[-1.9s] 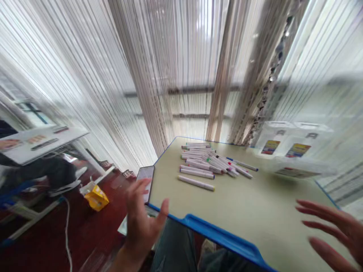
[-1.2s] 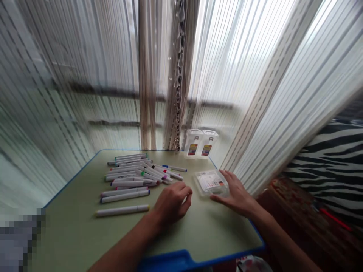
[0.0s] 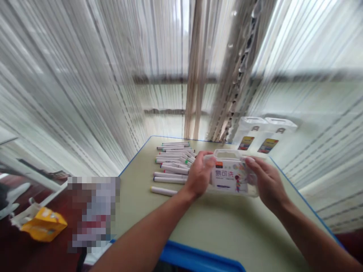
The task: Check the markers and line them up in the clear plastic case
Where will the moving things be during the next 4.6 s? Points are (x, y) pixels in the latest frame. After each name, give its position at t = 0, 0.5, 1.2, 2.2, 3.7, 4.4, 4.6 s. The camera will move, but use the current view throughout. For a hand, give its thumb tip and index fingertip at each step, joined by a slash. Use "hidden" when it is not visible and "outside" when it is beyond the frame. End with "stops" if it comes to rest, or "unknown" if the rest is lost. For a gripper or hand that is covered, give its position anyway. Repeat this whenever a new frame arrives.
clear plastic marker case: (230, 175) (234, 176) (233, 171) (239, 167) (250, 158) (243, 171) (238, 172)
left hand: (215, 157)/(213, 158) (214, 153)/(212, 164) (208, 150)/(207, 162) (230, 172)/(225, 157) (233, 174)/(212, 146) (220, 183)/(230, 169) (217, 179)/(230, 166)
right hand: (244, 158)/(239, 165) (249, 157)/(241, 166) (239, 166)/(231, 164) (267, 164)/(263, 145) (248, 174)/(259, 157) (249, 177)/(242, 161) (245, 181)/(240, 166)

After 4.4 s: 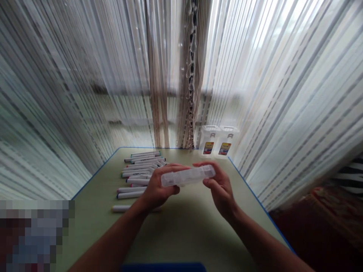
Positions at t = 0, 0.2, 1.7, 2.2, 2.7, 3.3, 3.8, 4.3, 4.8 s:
clear plastic marker case: (188, 176) (188, 177) (190, 176) (170, 216) (178, 192) (189, 183) (190, 184) (190, 188) (192, 191)
left hand: (181, 190)/(189, 174) (180, 186)/(189, 172) (169, 171)/(172, 168) (169, 158)/(172, 165) (164, 154)/(169, 162) (170, 169)/(176, 167) (172, 171)/(178, 168) (165, 182)/(174, 175) (171, 175)/(174, 181)
right hand: (204, 180)/(198, 166) (203, 184)/(198, 171) (212, 174)/(206, 167) (191, 190)/(187, 170) (192, 175)/(191, 173) (209, 172)/(202, 165) (211, 174)/(204, 168) (214, 186)/(206, 178) (212, 176)/(208, 183)

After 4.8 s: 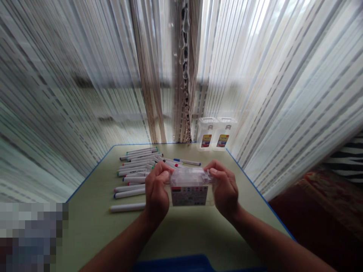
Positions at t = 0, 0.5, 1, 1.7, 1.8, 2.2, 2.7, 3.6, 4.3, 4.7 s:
clear plastic marker case: (190, 187) (196, 187) (190, 167) (194, 157) (194, 157) (195, 157) (195, 159) (206, 186) (223, 209) (213, 217)
left hand: (168, 172)/(170, 178) (184, 169)/(190, 174) (192, 175)/(191, 175) (161, 157)/(159, 164) (161, 157)/(159, 164) (157, 161)/(157, 163) (155, 156)/(155, 159) (178, 160)/(178, 163) (190, 198)/(185, 185) (178, 205)/(178, 195)
right hand: (210, 170)/(206, 178) (215, 150)/(206, 165) (205, 162)/(204, 172) (235, 148)/(236, 152) (235, 148)/(236, 152) (235, 150)/(235, 154) (226, 155)/(223, 150) (213, 158)/(215, 159) (255, 201)/(253, 192) (242, 209)/(242, 193)

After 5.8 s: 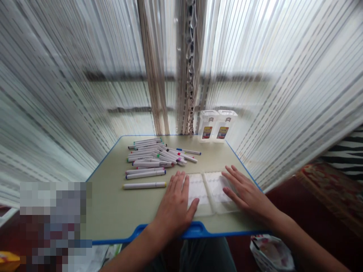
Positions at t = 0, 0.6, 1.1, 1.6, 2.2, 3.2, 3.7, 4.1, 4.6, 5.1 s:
white marker with purple band: (174, 159) (174, 159) (174, 159) (174, 159) (174, 159) (174, 159) (178, 154) (188, 151) (197, 153) (197, 159)
left hand: (196, 199)/(188, 178) (169, 146)/(170, 151) (161, 151)/(166, 152) (172, 158)/(175, 161) (170, 157)/(174, 159) (161, 150)/(165, 152) (163, 151)/(167, 151) (178, 151)/(182, 154) (198, 169)/(196, 166) (188, 156)/(187, 162)
right hand: (223, 190)/(221, 175) (185, 158)/(183, 159) (181, 163)/(181, 163) (175, 164)/(176, 165) (172, 164)/(174, 166) (190, 160)/(190, 162) (189, 157)/(190, 160) (199, 154)/(200, 154) (197, 153)/(195, 152) (193, 156)/(188, 161)

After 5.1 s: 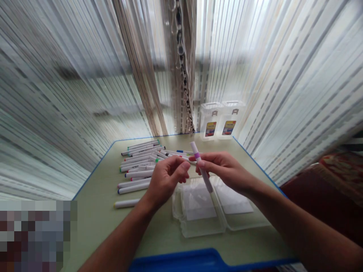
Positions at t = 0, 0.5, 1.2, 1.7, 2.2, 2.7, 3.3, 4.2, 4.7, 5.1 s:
white marker with purple band: (201, 167) (204, 178) (193, 155) (194, 156) (193, 159) (196, 157) (196, 156) (190, 165) (195, 171) (192, 168)
left hand: (190, 163)/(190, 170) (186, 161)/(189, 159) (176, 158)/(181, 153) (180, 165)/(183, 153) (177, 159)/(185, 159) (182, 167)/(185, 156) (183, 161)/(185, 157) (189, 167)/(187, 161) (194, 173)/(197, 167) (189, 166)/(193, 163)
right hand: (196, 163)/(190, 169) (195, 171)/(194, 184) (205, 150)/(204, 151) (207, 148)/(206, 150) (207, 151)/(206, 152) (208, 149)/(207, 150) (207, 151)/(206, 152) (197, 167)/(199, 162) (192, 174)/(197, 171) (194, 171)/(194, 167)

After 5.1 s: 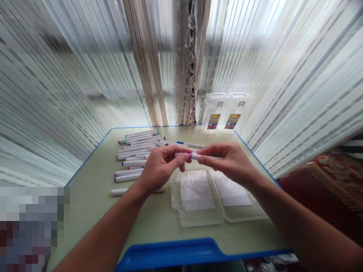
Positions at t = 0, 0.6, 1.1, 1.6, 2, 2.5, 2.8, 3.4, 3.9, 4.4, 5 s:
white marker with purple band: (200, 156) (190, 147) (197, 144) (200, 146) (200, 146) (199, 145) (197, 147) (203, 157) (205, 159) (199, 156) (193, 149)
left hand: (192, 157)/(195, 154) (178, 145)/(181, 145) (178, 150)/(186, 142) (182, 157)/(189, 145) (181, 149)/(190, 145) (185, 150)/(190, 146) (186, 151)/(187, 148) (195, 159)/(195, 158) (196, 164)/(200, 159) (190, 155)/(193, 153) (181, 147)/(184, 146)
right hand: (196, 162)/(196, 158) (209, 149)/(203, 145) (215, 137)/(209, 138) (214, 138)/(209, 139) (215, 137)/(213, 141) (214, 138)/(209, 139) (211, 140)/(208, 142) (196, 161)/(197, 158) (194, 164)/(198, 164) (197, 162)/(193, 157) (210, 149)/(203, 146)

